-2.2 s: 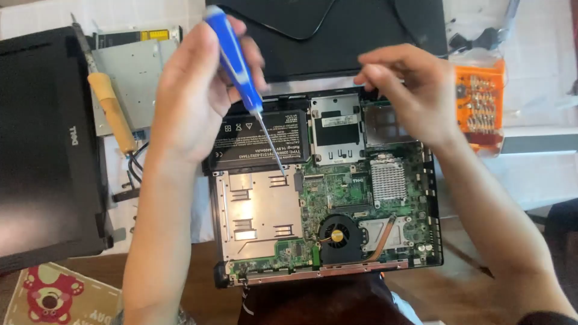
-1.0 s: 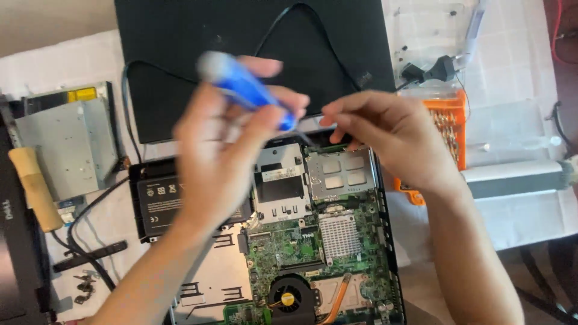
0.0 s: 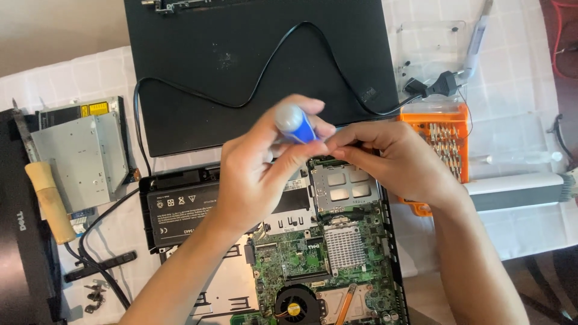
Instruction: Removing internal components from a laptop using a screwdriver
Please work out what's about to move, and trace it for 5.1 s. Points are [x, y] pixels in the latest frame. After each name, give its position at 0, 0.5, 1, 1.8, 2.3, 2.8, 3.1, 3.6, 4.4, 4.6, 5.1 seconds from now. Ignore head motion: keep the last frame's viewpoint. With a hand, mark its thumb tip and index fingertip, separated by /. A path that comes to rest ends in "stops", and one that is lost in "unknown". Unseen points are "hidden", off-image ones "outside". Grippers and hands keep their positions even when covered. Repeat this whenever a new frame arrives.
blue and grey screwdriver: [302, 129] [307, 135] [344, 170] [335, 169] [352, 169] [344, 151] [359, 148] [350, 155] [349, 145] [347, 143] [354, 130]
left hand: [322, 148]/[317, 109] [327, 155]/[321, 122] [351, 181]/[348, 153] [347, 179]/[344, 152] [340, 179]/[351, 160] [336, 163]/[341, 154] [343, 173]/[355, 148] [336, 170]/[351, 164] [347, 173]/[342, 140] [333, 174]/[337, 143] [43, 219]/outside
right hand: [339, 150]/[324, 150] [334, 157]/[321, 141] [326, 192]/[363, 152] [341, 185]/[323, 158] [362, 194]/[316, 162] [361, 166]/[315, 145] [360, 172]/[324, 153] [347, 173]/[313, 144] [349, 153]/[353, 116] [351, 151]/[357, 118] [363, 139]/[365, 107]

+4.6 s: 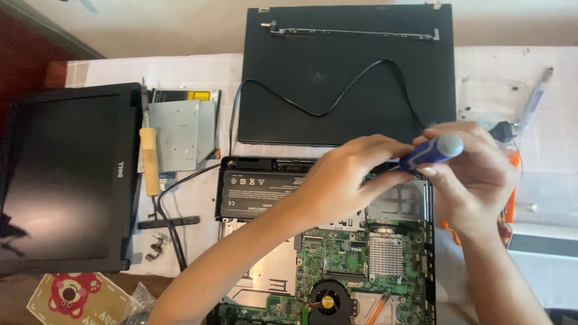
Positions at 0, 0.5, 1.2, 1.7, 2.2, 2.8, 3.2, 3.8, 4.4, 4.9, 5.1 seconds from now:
blue and grey screwdriver: [421, 156] [424, 149] [418, 149] [424, 155] [415, 157] [428, 148] [424, 152] [417, 142] [442, 141] [453, 138] [449, 134]
left hand: [405, 178]/[412, 154] [156, 168]/[121, 158] [305, 190]/[307, 156] [408, 172]/[417, 148] [415, 177]/[415, 148] [412, 167]/[421, 155] [412, 174]/[414, 157] [376, 171]/[383, 159] [379, 164]/[394, 155] [383, 160]/[398, 153] [385, 161]/[397, 153]
right hand: [422, 164]/[431, 139] [432, 157]/[436, 133] [420, 158]/[428, 125] [415, 172]/[434, 142] [414, 170]/[431, 138] [446, 155]/[409, 121] [426, 167]/[413, 117] [413, 155]/[418, 135] [425, 150]/[440, 104] [428, 143]/[450, 99] [428, 146]/[467, 125]

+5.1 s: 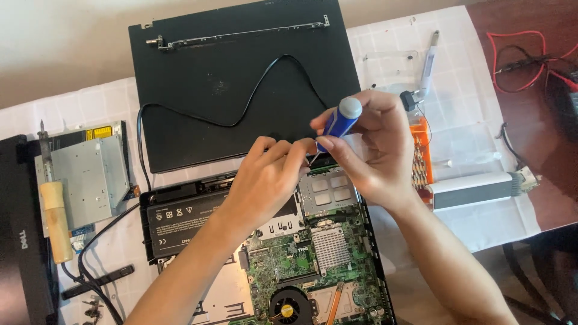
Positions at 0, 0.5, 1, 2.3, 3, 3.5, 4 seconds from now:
blue and grey screwdriver: [337, 125] [327, 140] [336, 135] [325, 140] [339, 134] [353, 121] [534, 87]
left hand: [305, 157]/[311, 148] [296, 155]/[309, 148] [304, 166]/[308, 148] [318, 162]/[313, 163] [306, 167]/[308, 157] [306, 165]/[311, 156] [361, 136]/[360, 128]
right hand: [323, 140]/[349, 112] [313, 153]/[324, 111] [328, 150]/[335, 111] [310, 176]/[324, 117] [322, 150]/[318, 114] [341, 130]/[337, 97] outside/[535, 51]

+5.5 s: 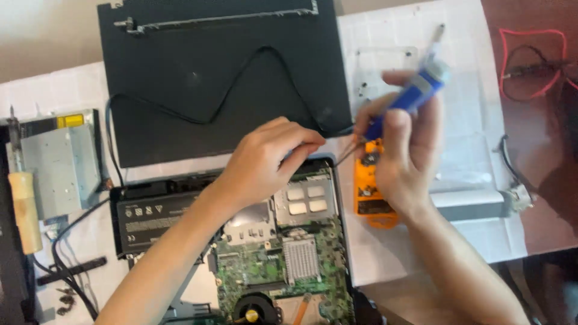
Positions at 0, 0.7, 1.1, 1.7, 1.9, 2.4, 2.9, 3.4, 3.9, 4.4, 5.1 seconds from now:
blue and grey screwdriver: [397, 108] [372, 120] [365, 129] [343, 155] [343, 169] [335, 160] [338, 163] [347, 176] [344, 173] [343, 168] [349, 171]
left hand: [316, 145]/[321, 144] [324, 164]/[335, 150] [326, 160]/[332, 155] [325, 167]/[324, 164] [327, 172]/[321, 173] [327, 170]/[329, 167] [339, 183]/[344, 147] [348, 188]/[322, 174] [358, 178]/[354, 149] [347, 187]/[356, 173] [349, 193]/[374, 148]
right hand: [398, 109]/[387, 86] [360, 132]/[360, 105] [352, 143]/[351, 113] [318, 168]/[318, 148] [327, 194]/[348, 147] [322, 176]/[315, 148] [328, 180]/[322, 148] [344, 192]/[350, 163] [331, 190]/[319, 148] [346, 185]/[320, 157] [349, 188]/[319, 159]

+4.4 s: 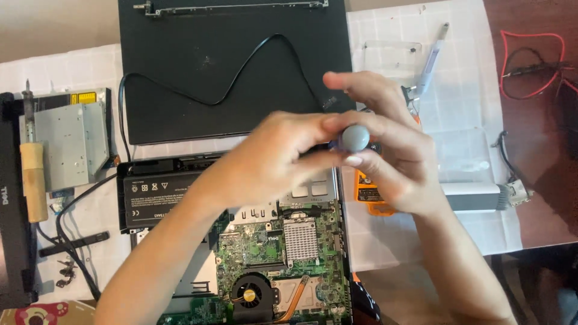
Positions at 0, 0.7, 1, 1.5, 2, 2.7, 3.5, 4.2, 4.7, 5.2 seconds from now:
blue and grey screwdriver: [348, 141] [353, 144] [357, 146] [354, 146] [354, 149] [363, 151] [356, 143] [353, 148] [354, 147] [357, 140]
left hand: [350, 161]/[359, 149] [351, 167]/[377, 124] [358, 167]/[363, 146] [353, 157]/[351, 137] [353, 165]/[361, 136] [350, 159]/[360, 140] [360, 157]/[330, 140] [356, 161]/[332, 145] [344, 156]/[340, 152] [328, 159]/[329, 150]
right hand: [350, 151]/[326, 128] [353, 155]/[325, 131] [341, 160]/[330, 104] [338, 170]/[324, 107] [351, 162]/[337, 109] [350, 161]/[343, 99] [346, 160]/[326, 134] [339, 165]/[333, 140] [338, 161]/[323, 116] [341, 162]/[370, 134]

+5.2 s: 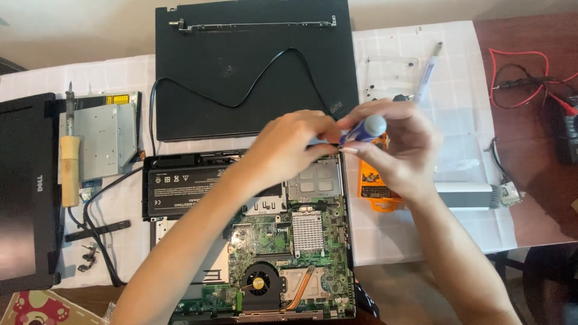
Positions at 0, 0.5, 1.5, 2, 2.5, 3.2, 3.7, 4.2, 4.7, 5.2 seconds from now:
blue and grey screwdriver: [359, 133] [361, 124] [392, 140] [422, 121] [353, 145] [342, 141] [345, 140] [355, 139] [455, 116] [493, 106]
left hand: [334, 154]/[335, 146] [329, 154]/[335, 140] [340, 145]/[350, 133] [328, 149]/[344, 128] [289, 132]/[286, 111] [312, 141]/[319, 130] [309, 142]/[321, 130] [309, 130]/[319, 112] [354, 101]/[359, 82] [384, 86]/[394, 71]
right hand: [346, 148]/[371, 123] [363, 129]/[366, 102] [391, 123]/[383, 90] [459, 94]/[436, 77] [314, 152]/[332, 137] [309, 156]/[326, 140] [311, 159]/[327, 141] [320, 159]/[335, 143] [499, 50]/[462, 90] [559, 44]/[507, 86]

